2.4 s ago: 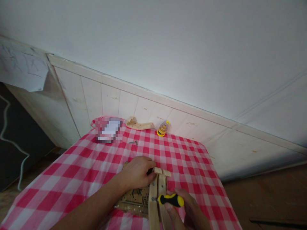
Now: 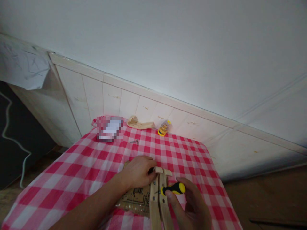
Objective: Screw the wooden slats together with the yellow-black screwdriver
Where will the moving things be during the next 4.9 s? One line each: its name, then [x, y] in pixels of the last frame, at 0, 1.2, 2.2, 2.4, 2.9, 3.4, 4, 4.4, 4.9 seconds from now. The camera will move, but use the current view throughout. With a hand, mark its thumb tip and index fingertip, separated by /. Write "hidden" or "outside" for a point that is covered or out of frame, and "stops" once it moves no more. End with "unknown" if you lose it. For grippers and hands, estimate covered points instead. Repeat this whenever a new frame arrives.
yellow-black screwdriver: [173, 189] [170, 197] [171, 198] [171, 198] [174, 191] [171, 181] [170, 180] stops
right hand: [170, 189]/[175, 179] [171, 197]/[173, 184] [168, 195]/[172, 188] [168, 196]/[172, 189] [172, 191]/[176, 181] [169, 181]/[173, 169] [167, 179]/[168, 170] [169, 178]/[168, 170] [170, 181]/[171, 169]

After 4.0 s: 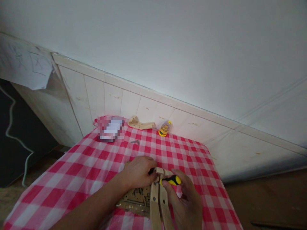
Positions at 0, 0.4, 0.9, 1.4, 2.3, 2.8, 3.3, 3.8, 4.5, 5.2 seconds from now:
yellow-black screwdriver: [170, 181] [170, 180] [170, 180] [170, 181] [175, 200] [170, 197] [170, 196] [171, 196] [172, 200] [176, 188]
right hand: [167, 179]/[169, 171] [169, 179]/[169, 170] [171, 182]/[172, 169] [168, 182]/[171, 174] [174, 199]/[178, 189] [170, 196]/[172, 183] [170, 195]/[172, 185] [171, 198]/[174, 185] [171, 199]/[176, 191] [175, 187]/[180, 179]

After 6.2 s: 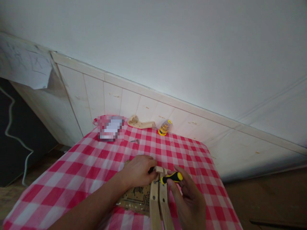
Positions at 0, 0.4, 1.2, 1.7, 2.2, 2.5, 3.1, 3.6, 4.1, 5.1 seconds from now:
yellow-black screwdriver: [171, 178] [170, 178] [169, 179] [170, 178] [171, 180] [174, 189] [172, 194] [169, 198] [169, 201] [171, 195]
right hand: [169, 179]/[172, 168] [166, 176]/[172, 173] [171, 182]/[171, 167] [170, 181]/[171, 169] [169, 182]/[171, 172] [174, 189]/[177, 179] [174, 195]/[175, 179] [171, 201]/[169, 185] [169, 201]/[164, 192] [170, 196]/[172, 189]

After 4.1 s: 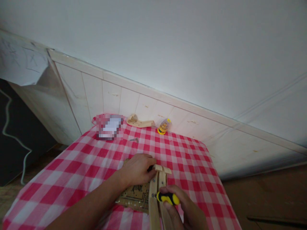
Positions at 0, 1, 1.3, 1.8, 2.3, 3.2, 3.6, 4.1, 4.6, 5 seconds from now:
yellow-black screwdriver: [167, 198] [169, 193] [174, 183] [171, 179] [168, 175] [167, 183] [173, 193] [169, 193] stops
right hand: [168, 198]/[163, 190] [168, 194]/[171, 186] [171, 184]/[175, 176] [169, 180]/[172, 172] [166, 175]/[168, 169] [165, 183]/[166, 175] [171, 193]/[174, 184] [171, 195]/[173, 178] [169, 195]/[171, 183] [169, 194]/[173, 185]

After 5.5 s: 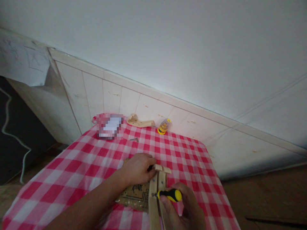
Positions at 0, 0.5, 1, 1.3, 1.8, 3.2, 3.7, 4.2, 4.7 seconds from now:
yellow-black screwdriver: [169, 195] [173, 180] [171, 175] [170, 176] [168, 176] [172, 190] [166, 191] [168, 191] [169, 193]
right hand: [167, 194]/[171, 188] [171, 181]/[177, 170] [169, 177]/[174, 165] [170, 177]/[173, 164] [169, 178]/[169, 168] [171, 193]/[174, 177] [168, 194]/[167, 181] [168, 193]/[168, 183] [168, 192]/[171, 186]

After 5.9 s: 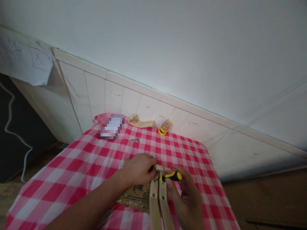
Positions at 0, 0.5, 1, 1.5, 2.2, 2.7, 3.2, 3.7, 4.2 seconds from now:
yellow-black screwdriver: [171, 177] [171, 177] [169, 176] [171, 184] [173, 178] [170, 178] [172, 178] [177, 187] [172, 191]
right hand: [169, 177]/[172, 166] [169, 176]/[177, 170] [170, 175]/[170, 164] [173, 185]/[175, 177] [171, 181]/[178, 168] [167, 180]/[173, 168] [171, 180]/[177, 169] [176, 187]/[187, 178] [171, 191]/[180, 179]

